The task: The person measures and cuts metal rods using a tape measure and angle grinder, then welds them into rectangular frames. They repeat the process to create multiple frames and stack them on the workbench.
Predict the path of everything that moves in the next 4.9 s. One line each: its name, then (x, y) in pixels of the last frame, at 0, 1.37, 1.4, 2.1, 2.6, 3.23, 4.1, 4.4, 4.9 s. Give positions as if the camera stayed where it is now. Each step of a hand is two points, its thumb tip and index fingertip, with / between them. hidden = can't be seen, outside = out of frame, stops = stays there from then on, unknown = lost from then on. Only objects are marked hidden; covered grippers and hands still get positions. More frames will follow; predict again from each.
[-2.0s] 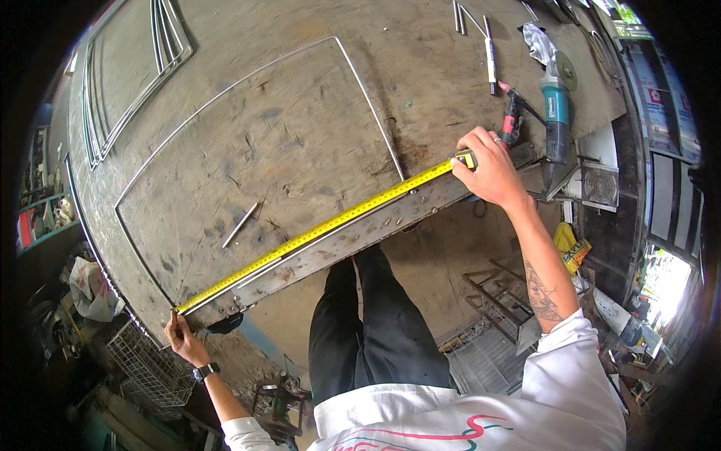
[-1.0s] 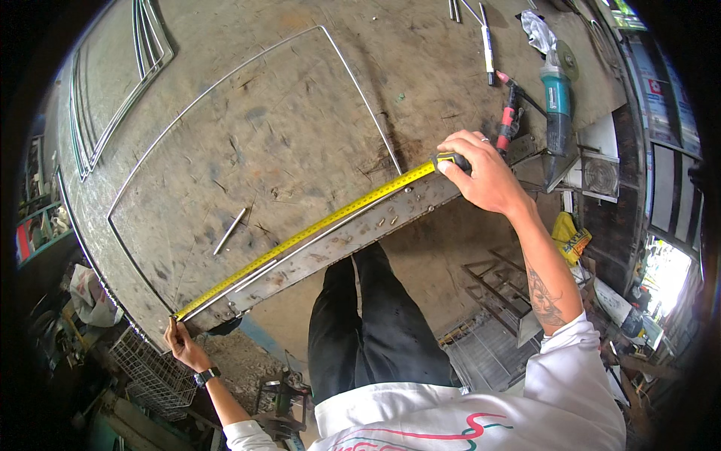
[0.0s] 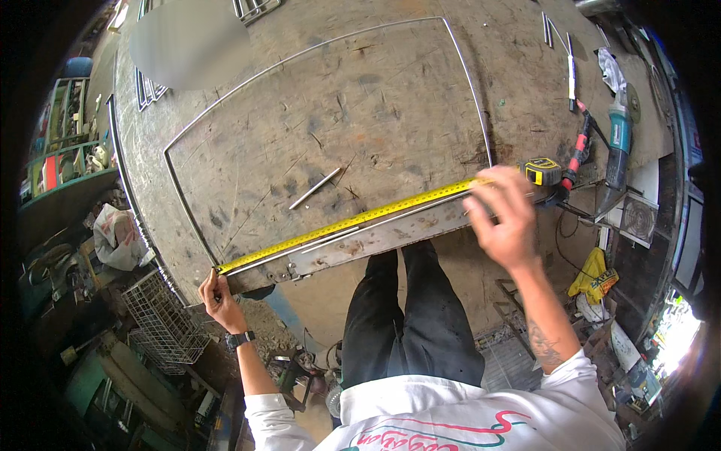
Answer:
yellow tape measure: (542, 171) (523, 170) (523, 170) (534, 170) (540, 171) (538, 177) (538, 177) (550, 183) (544, 171)
bent rectangular metal rod frame: (332, 138) (319, 126) (318, 126) (323, 138) (323, 138) (322, 128) (320, 128) (319, 138) (335, 131)
right hand: (469, 202)/(475, 188) (506, 178)/(510, 160) (507, 178)/(512, 160) (516, 175)/(523, 159) (522, 178)/(535, 144) (516, 185)/(530, 148) (520, 193)/(535, 150) (537, 182)/(554, 161) (353, 248)/(350, 240)

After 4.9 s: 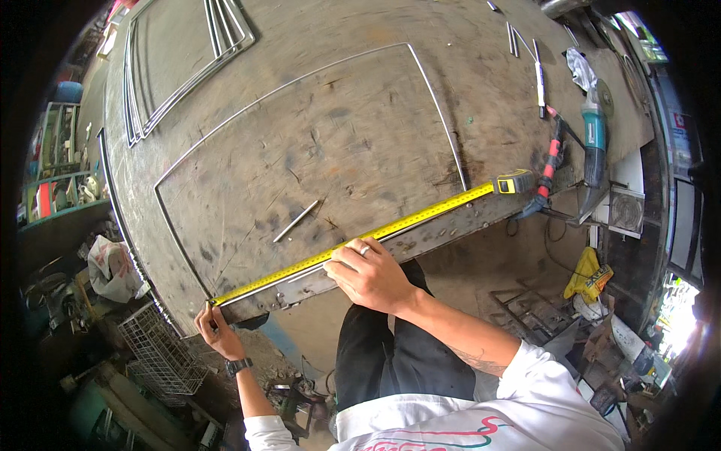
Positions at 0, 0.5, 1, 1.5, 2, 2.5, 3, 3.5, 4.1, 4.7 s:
yellow tape measure: (514, 183) (507, 187) (505, 184) (498, 185) (512, 183) stops
bent rectangular metal rod frame: (313, 163) (306, 168) (305, 166) (302, 171) (293, 178) (302, 173) (310, 171) (308, 172) (321, 162) (324, 160)
left hand: (216, 307)/(211, 303) (218, 306)/(214, 303) (220, 308)/(216, 307) (219, 307)/(213, 306) (312, 290)/(313, 275) (314, 277)/(317, 264) (308, 275)/(312, 263) (305, 278)/(308, 269) (295, 279)/(301, 266) (302, 276)/(300, 268)
right hand: (337, 275)/(333, 268) (335, 268)/(334, 260) (339, 267)/(334, 256) (338, 266)/(336, 257) (339, 266)/(336, 258) (397, 247)/(399, 232) (512, 196)/(509, 169) stops

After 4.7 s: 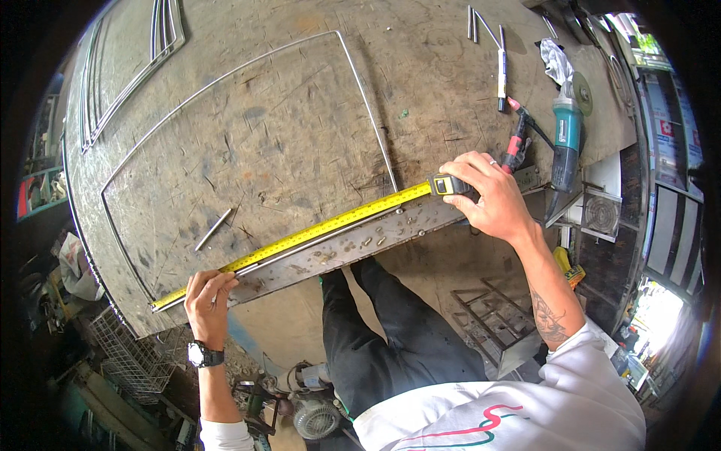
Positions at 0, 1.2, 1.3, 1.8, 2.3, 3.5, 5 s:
bent rectangular metal rod frame: (252, 161) (239, 172) (238, 172) (239, 173) (238, 170) (226, 181) (245, 168)
right hand: (450, 200)/(447, 171) (447, 191)/(448, 157) (445, 192)/(447, 158) (440, 194)/(445, 167) (434, 198)/(439, 172) (441, 200)/(441, 175) (436, 203)/(438, 180)

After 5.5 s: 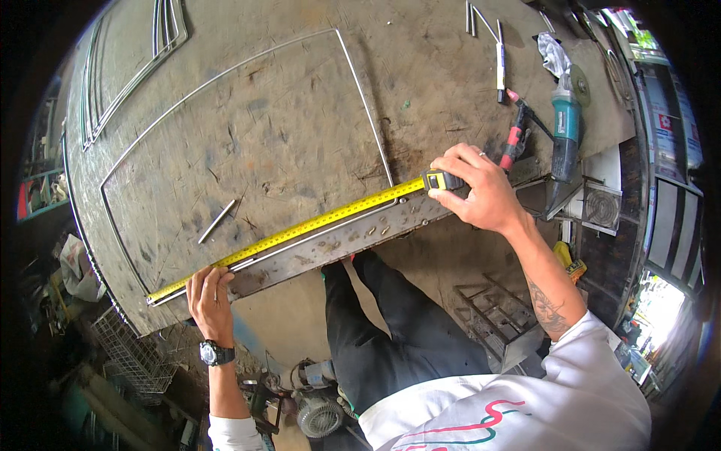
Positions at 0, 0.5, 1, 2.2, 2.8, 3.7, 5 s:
yellow tape measure: (442, 180) (433, 183) (431, 182) (439, 181) (441, 180) (439, 88) (437, 87)
teal angle grinder: (567, 122) (567, 122) (567, 122) (567, 122) (567, 122) (567, 122) (550, 393)
bent rectangular metal rod frame: (250, 159) (232, 163) (232, 151) (254, 159) (251, 158) (243, 161) (223, 175)
left hand: (224, 276)/(219, 271) (225, 279)/(219, 266) (226, 259)/(226, 253) (221, 279)/(217, 273) (223, 277)/(218, 271) (228, 273)/(225, 267) (224, 261)/(220, 255)
right hand: (436, 194)/(437, 167) (417, 195)/(422, 171) (415, 188)/(421, 162) (429, 189)/(438, 168) (428, 190)/(439, 168) (444, 52)/(448, 93) (542, 372)/(523, 326)

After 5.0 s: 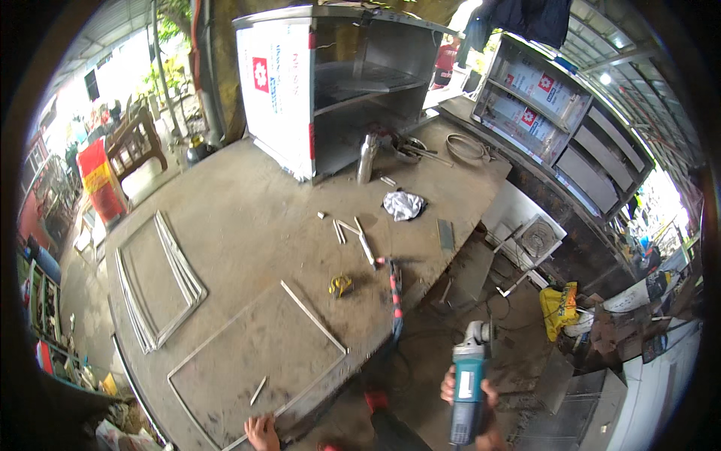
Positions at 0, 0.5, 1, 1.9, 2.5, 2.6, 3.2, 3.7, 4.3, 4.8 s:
teal angle grinder: (469, 381) outside (399, 399) (344, 422) (347, 422) (348, 422) (346, 421) (340, 415) stops
left hand: (271, 422)/(267, 418) (283, 409)/(281, 406) (282, 413)/(279, 410) stops
right hand: (485, 380)/(452, 368) outside/(412, 432) (423, 377)/(385, 389) (325, 424)/(338, 401) (327, 424)/(339, 402) (326, 424)/(338, 400) (324, 420)/(335, 396) stops

